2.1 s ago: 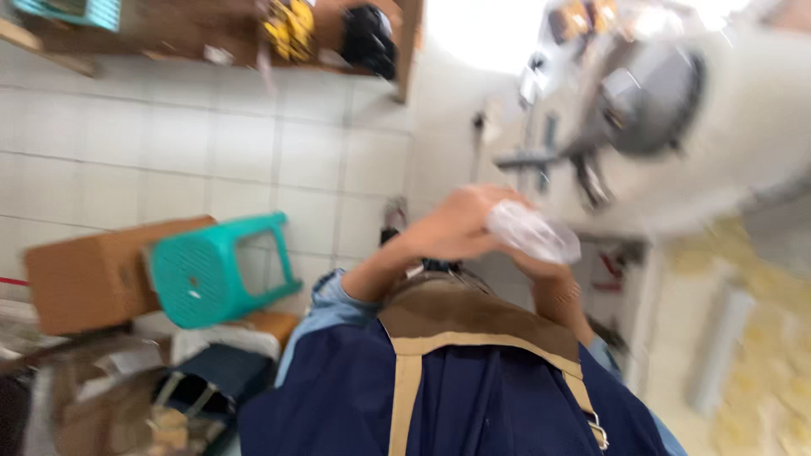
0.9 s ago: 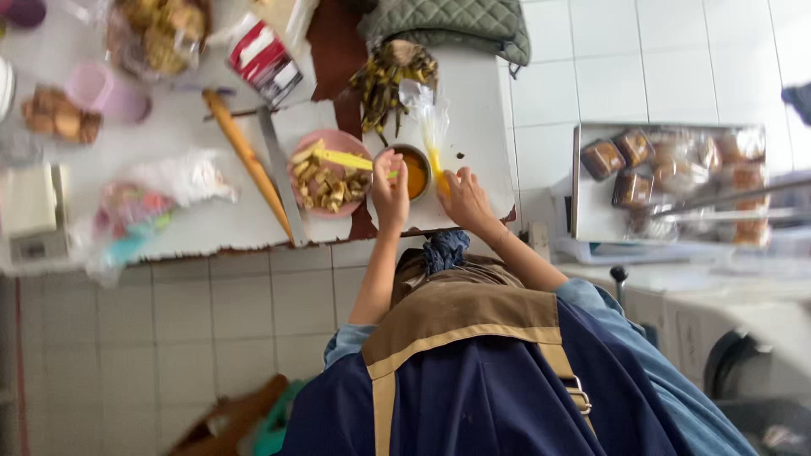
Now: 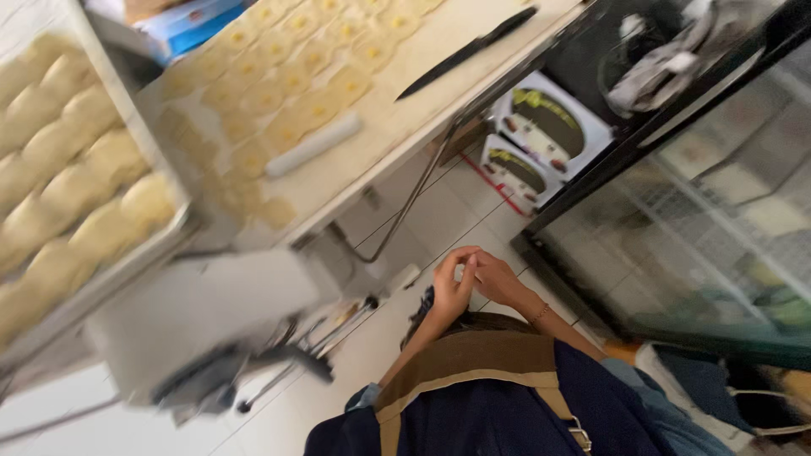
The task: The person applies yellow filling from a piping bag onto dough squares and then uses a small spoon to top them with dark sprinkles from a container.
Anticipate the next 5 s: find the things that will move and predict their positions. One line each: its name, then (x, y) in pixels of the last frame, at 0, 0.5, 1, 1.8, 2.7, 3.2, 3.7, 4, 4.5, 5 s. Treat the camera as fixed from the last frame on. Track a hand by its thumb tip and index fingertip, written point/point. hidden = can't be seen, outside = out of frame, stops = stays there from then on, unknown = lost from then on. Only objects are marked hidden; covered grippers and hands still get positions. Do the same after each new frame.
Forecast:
beige tub of dark sprinkles: hidden hidden outside outside (590, 73) (593, 76) (607, 40) (630, 27) (643, 11) (656, 17)
round beige lid: hidden hidden hidden outside (603, 111) stops
left hand: (472, 256)/(473, 247) (555, 192)/(563, 181) (632, 99)/(637, 80) outside (580, 108)/(561, 88) (582, 111)/(566, 80) (584, 81)/(570, 67) (602, 71)/(589, 77) (628, 43)/(609, 62) (641, 46)/(628, 57)
right hand: (468, 275)/(458, 261) (743, 40)/(767, 38) outside outside outside outside/(739, 1) outside (586, 67)/(582, 43) (648, 53)/(654, 30) (635, 62)/(631, 65)

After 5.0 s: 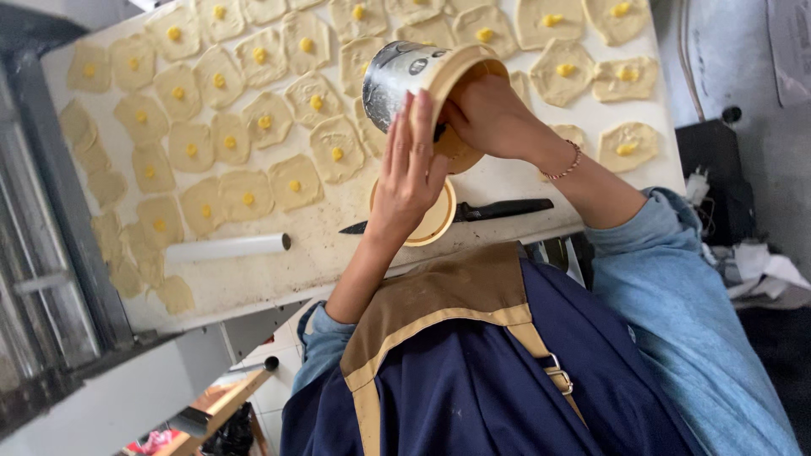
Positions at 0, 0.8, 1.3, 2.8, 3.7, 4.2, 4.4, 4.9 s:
beige tub of dark sprinkles: (428, 99) (470, 111) (472, 114) (471, 116) (465, 104) (470, 117) stops
small pink spoon: hidden (590, 144) (585, 146) (659, 96) (469, 120) (583, 100) (655, 85) (651, 82)
left hand: (426, 143)/(422, 154) (466, 166)/(441, 164) (464, 169)/(442, 168) (462, 170)/(439, 167) (453, 151)/(444, 166) (453, 169)/(445, 169) stops
right hand: (447, 113)/(448, 109) (606, 147)/(597, 152) (599, 150)/(593, 153) (675, 104)/(663, 116) (478, 121)/(477, 121) (603, 110)/(591, 114) (668, 89)/(656, 90) (666, 90)/(662, 87)

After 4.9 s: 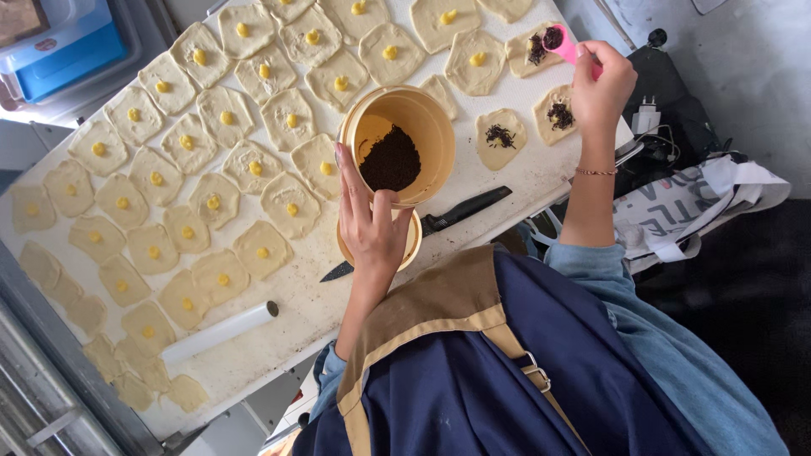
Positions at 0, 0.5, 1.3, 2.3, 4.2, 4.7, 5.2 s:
beige tub of dark sprinkles: (397, 147) (376, 147) (367, 144) (351, 137) (330, 165) (324, 168) (317, 175)
small pink spoon: (566, 48) (506, 43) outside (386, 115) hidden hidden hidden
left hand: (401, 199)/(388, 201) (391, 195)/(371, 204) (387, 188)/(365, 203) (363, 176)/(366, 194) (351, 203)/(337, 218) (348, 206)/(335, 223) (342, 203)/(333, 222)
right hand: (584, 50)/(580, 48) (522, 38)/(523, 37) outside (413, 101)/(410, 110) unknown

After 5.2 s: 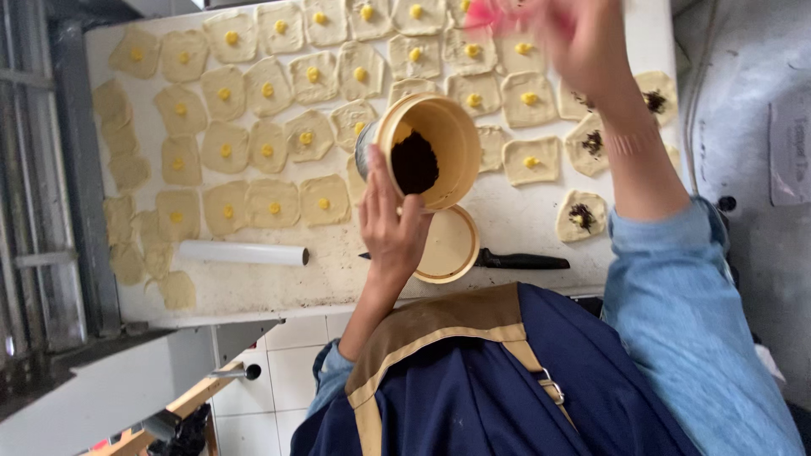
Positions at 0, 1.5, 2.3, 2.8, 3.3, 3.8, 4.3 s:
beige tub of dark sprinkles: (419, 153) (402, 149) (408, 153) (413, 153) (410, 160) (382, 165) (385, 167)
small pink spoon: hidden outside (548, 40) (519, 61) (411, 184) stops
left hand: (425, 187)/(411, 200) (410, 193)/(395, 196) (419, 193)/(398, 200) (421, 197)/(400, 203) (422, 206)/(392, 208) (401, 211)/(370, 215) (402, 211)/(372, 212)

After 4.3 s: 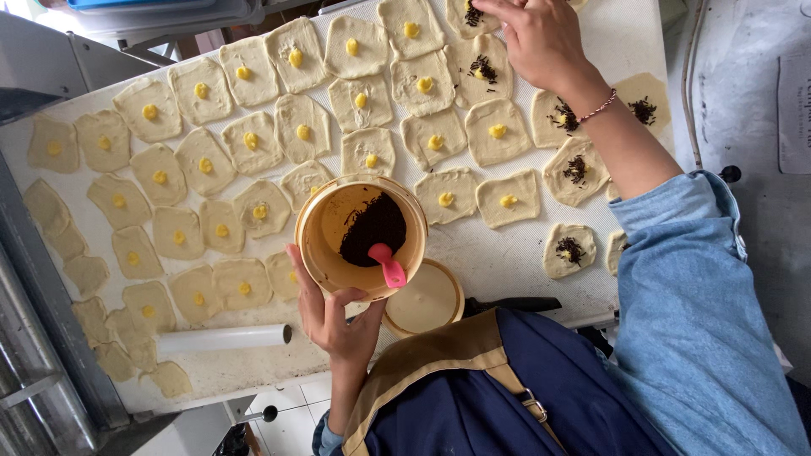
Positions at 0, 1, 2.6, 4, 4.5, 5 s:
beige tub of dark sprinkles: (361, 237) (363, 237) (365, 240) (367, 242) (377, 258) (438, 253)
left hand: (390, 279)/(357, 293) (392, 278)/(359, 291) (393, 279)/(360, 291) (391, 285)/(361, 300) (407, 298)/(375, 316) (438, 291)/(416, 307)
right hand: (511, 18)/(490, 13) (510, 13)/(495, 24) (488, 25)/(496, 33) unknown

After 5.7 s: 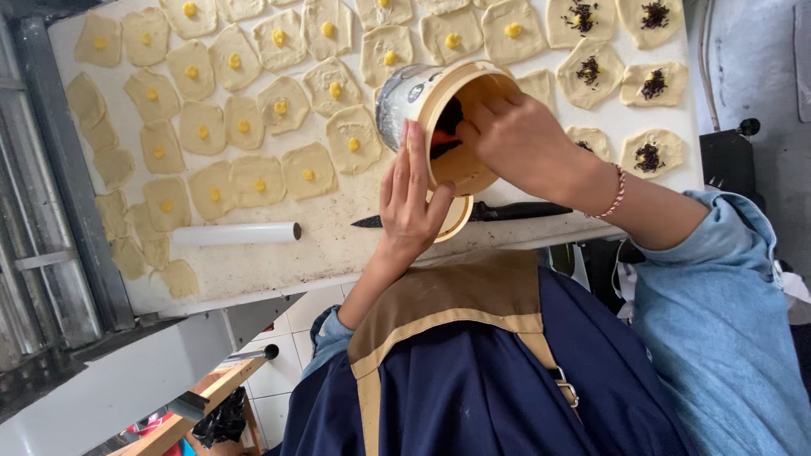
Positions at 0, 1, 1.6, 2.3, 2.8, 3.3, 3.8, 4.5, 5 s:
beige tub of dark sprinkles: (444, 120) (336, 121) (314, 132) (313, 149) (316, 157) (314, 164) (346, 139) (325, 143) (324, 146)
small pink spoon: (442, 138) (548, 21) (533, 20) (546, 56) (537, 74) (471, 74) (355, 138) (468, 27) (441, 8)
left hand: (439, 170)/(430, 186) (370, 163)/(343, 180) (352, 174)/(323, 194) (349, 191)/(322, 209) (353, 195)/(325, 216) (352, 198)/(323, 219) (365, 183)/(362, 205) (348, 179)/(338, 196) (347, 181)/(337, 198)
right hand: (482, 140)/(472, 121) (563, 19)/(564, 27) (553, 17)/(557, 23) (565, 51)/(565, 60) (562, 70)/(566, 73) (493, 66)/(500, 67) (394, 142)/(394, 125) (497, 17)/(490, 17) (491, 11)/(482, 14)

